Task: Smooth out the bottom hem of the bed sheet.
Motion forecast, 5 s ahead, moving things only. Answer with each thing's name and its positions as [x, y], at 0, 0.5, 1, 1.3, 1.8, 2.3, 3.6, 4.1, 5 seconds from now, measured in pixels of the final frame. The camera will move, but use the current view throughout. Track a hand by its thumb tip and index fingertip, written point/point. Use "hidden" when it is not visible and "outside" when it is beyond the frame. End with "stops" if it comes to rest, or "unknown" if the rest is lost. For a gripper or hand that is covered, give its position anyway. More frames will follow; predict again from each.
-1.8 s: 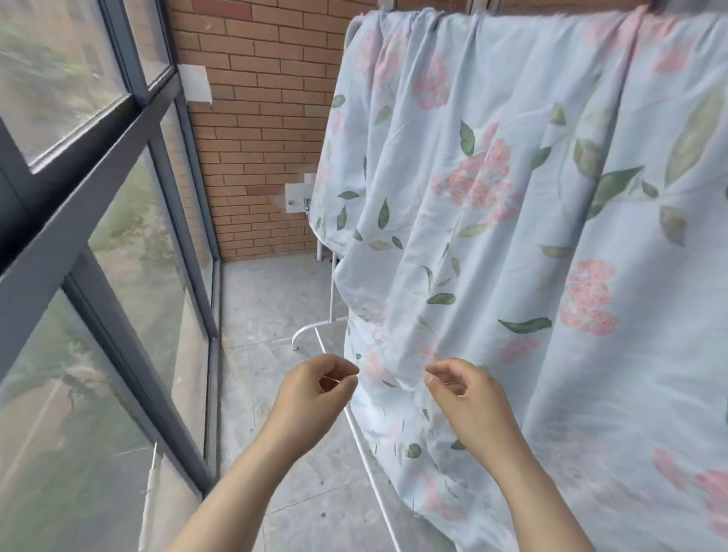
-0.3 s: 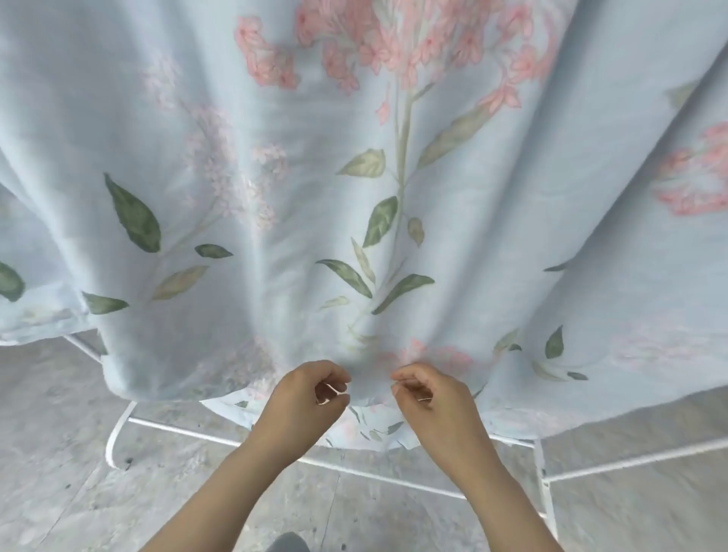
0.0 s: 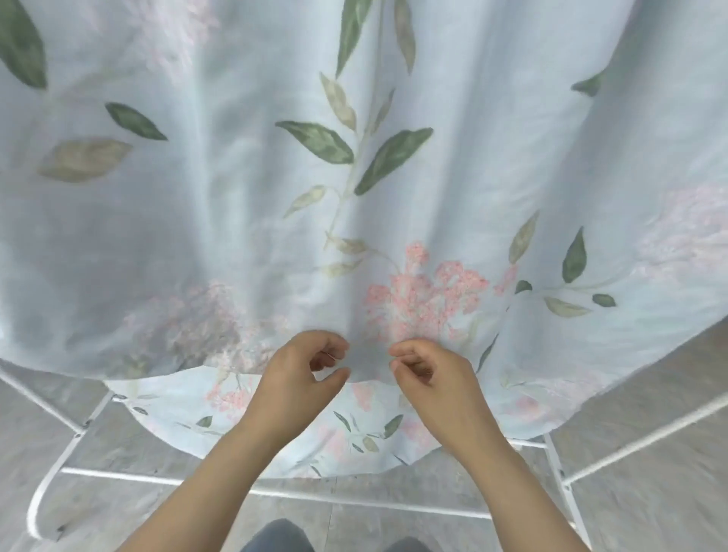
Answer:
light blue floral bed sheet: [370, 205] [370, 205] [388, 158] [392, 156] [405, 168] [380, 198] [413, 240] [410, 243] [403, 228]
left hand: [344, 371]/[351, 351] [335, 387]/[342, 374] [321, 347]/[335, 338] [341, 358]/[344, 349] [380, 362]/[382, 360] [378, 383]/[382, 384] [379, 416]/[380, 415] [375, 421]/[376, 421] [321, 401]/[317, 401]
right hand: [397, 363]/[386, 352] [375, 403]/[366, 397] [384, 393]/[384, 374] [392, 373]/[400, 346] [436, 380]/[423, 371] [429, 400]/[415, 389] [419, 427]/[410, 420] [407, 434]/[402, 426] [384, 426]/[383, 404]

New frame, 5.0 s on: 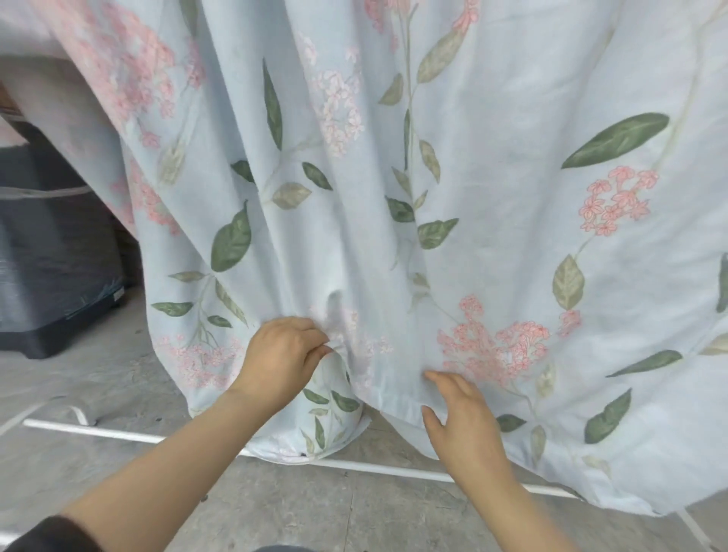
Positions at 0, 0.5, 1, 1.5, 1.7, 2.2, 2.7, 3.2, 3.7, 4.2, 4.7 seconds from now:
light blue floral bed sheet: [421, 222] [419, 235] [423, 235] [434, 220] [445, 203] [451, 185] [412, 202] [391, 224] [386, 229] [375, 222] [358, 194]
left hand: [328, 345]/[320, 357] [367, 369]/[364, 376] [364, 387]/[370, 380] [356, 318]/[366, 285] [359, 274]/[385, 233] [353, 263]/[353, 259] [343, 356]/[335, 368] [389, 396]/[375, 415] [399, 417]/[376, 436] [335, 425]/[348, 385] [243, 351]/[244, 356]
right hand: [426, 406]/[423, 372] [382, 400]/[385, 377] [407, 406]/[406, 409] [457, 388]/[467, 404] [469, 385]/[484, 401] [497, 352]/[500, 371] [477, 357]/[477, 370] [441, 388]/[434, 367] [414, 384]/[418, 353] [442, 353]/[456, 380] [448, 341]/[451, 365]

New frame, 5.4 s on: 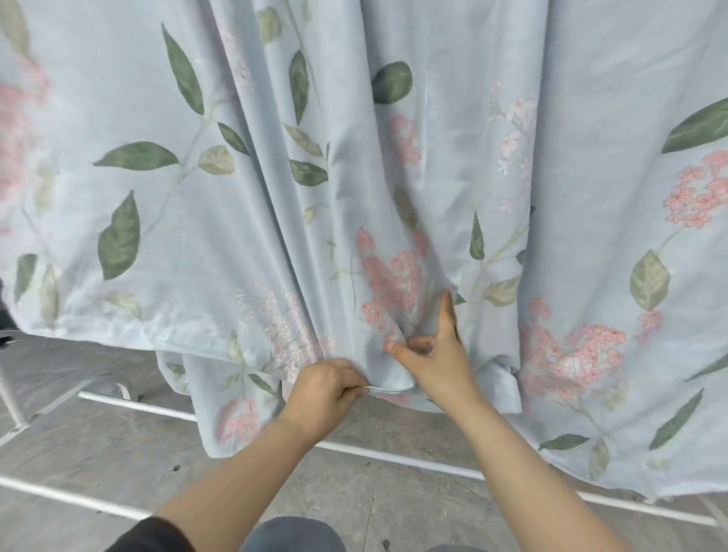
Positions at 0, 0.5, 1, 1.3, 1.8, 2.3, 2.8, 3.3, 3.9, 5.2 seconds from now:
light blue floral bed sheet: [392, 211] [393, 224] [390, 223] [388, 219] [364, 195] [374, 204] [385, 218] [369, 215] [394, 214] [657, 231]
left hand: [363, 391]/[364, 395] [388, 405]/[383, 414] [383, 411]/[380, 419] [341, 417]/[344, 388] [213, 354]/[217, 347] [303, 389]/[302, 391] [349, 401]/[348, 402] [313, 408]/[315, 411] [417, 392]/[416, 370] outside/[664, 315]
right hand: [387, 343]/[444, 287] [372, 352]/[380, 324] [363, 333]/[380, 335] [416, 313]/[434, 341] [407, 314]/[422, 342] [430, 311]/[440, 339] [438, 313]/[453, 343] [424, 321]/[437, 351] [479, 383]/[481, 351] [706, 423]/[727, 457]

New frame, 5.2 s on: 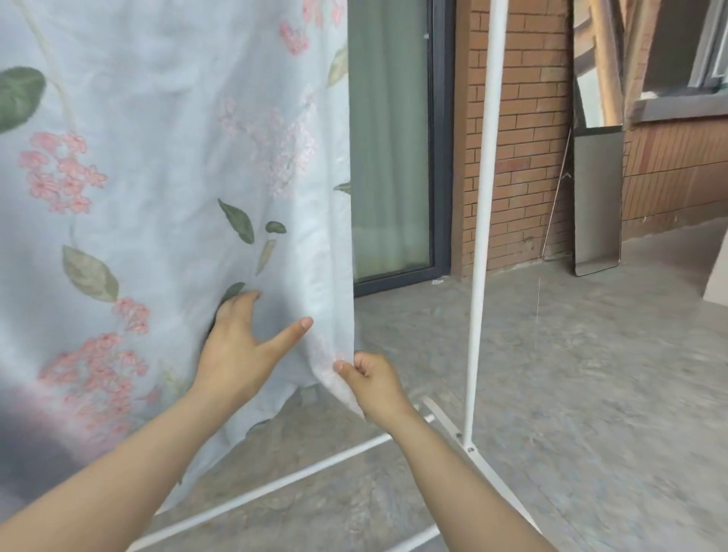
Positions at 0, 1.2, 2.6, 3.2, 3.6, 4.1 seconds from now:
light blue floral bed sheet: [171, 216] [99, 274] [138, 286] [154, 292] [178, 293] [184, 284]
left hand: [305, 319]/[258, 287] [178, 376]/[159, 359] [224, 390]/[202, 411] [239, 386]/[220, 404] [273, 401]/[266, 410] [354, 364]/[329, 356]
right hand: [336, 362]/[349, 385] [238, 407]/[261, 431] [344, 401]/[332, 396] [329, 419]/[333, 421] [371, 431]/[374, 442] [372, 431]/[379, 439]

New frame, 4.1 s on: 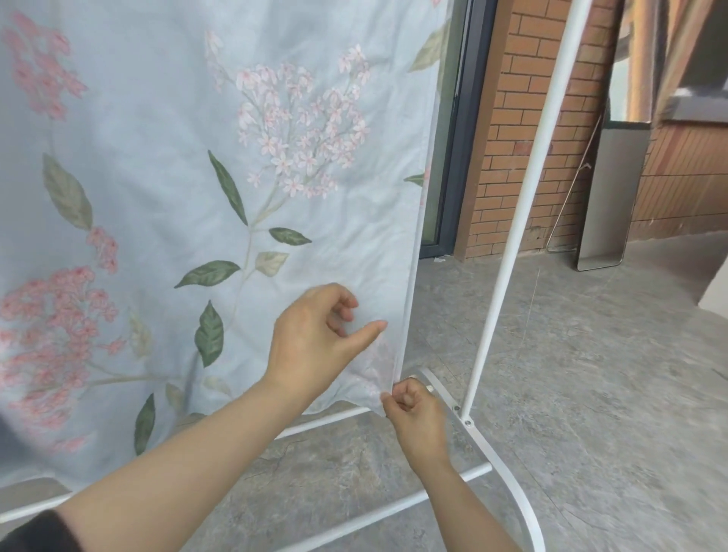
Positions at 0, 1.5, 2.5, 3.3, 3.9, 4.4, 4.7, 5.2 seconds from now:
light blue floral bed sheet: [205, 216] [200, 111] outside outside outside outside outside outside
left hand: [384, 323]/[357, 312] [420, 276]/[390, 271] outside unknown
right hand: [383, 393]/[390, 402] [485, 130]/[491, 157] outside unknown

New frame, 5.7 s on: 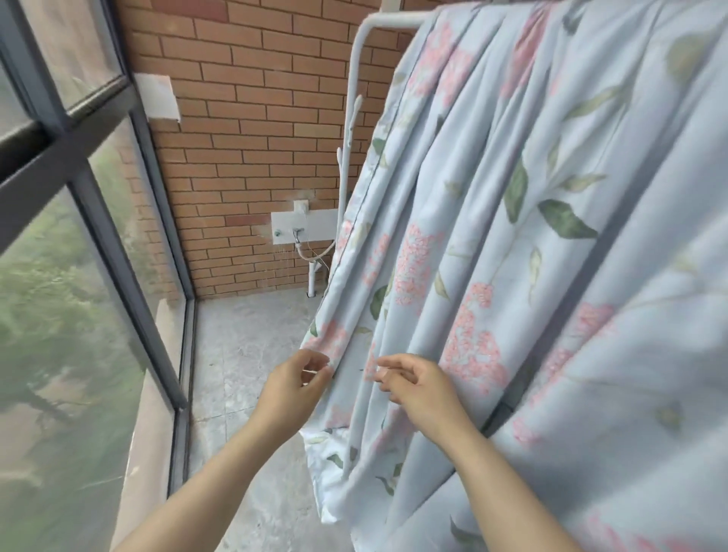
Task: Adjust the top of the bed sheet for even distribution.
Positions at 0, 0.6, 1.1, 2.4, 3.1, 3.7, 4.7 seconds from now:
light blue floral bed sheet: [535, 279] [535, 279] [535, 279] [535, 279] [535, 279] [342, 74] [345, 58]
left hand: [328, 364]/[331, 363] [313, 257]/[313, 249] [261, 182]/[262, 177] [340, 124]/[343, 126] [381, 50]/[391, 41] [401, 24]/[403, 7] outside
right hand: [376, 369]/[372, 363] [374, 254]/[366, 243] [313, 164]/[306, 157] [353, 132]/[353, 122] [403, 45]/[406, 34] [417, 41]/[422, 44] [402, 0]/outside

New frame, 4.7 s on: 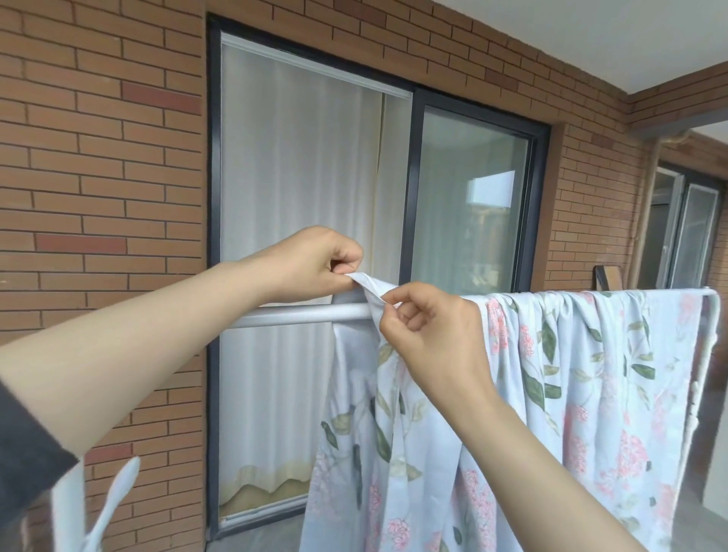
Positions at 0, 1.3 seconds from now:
light blue floral bed sheet: [529, 415] [455, 420]
left hand: [344, 276]/[331, 269] [322, 297]/[308, 297]
right hand: [389, 310]/[382, 304] [403, 313]/[397, 295]

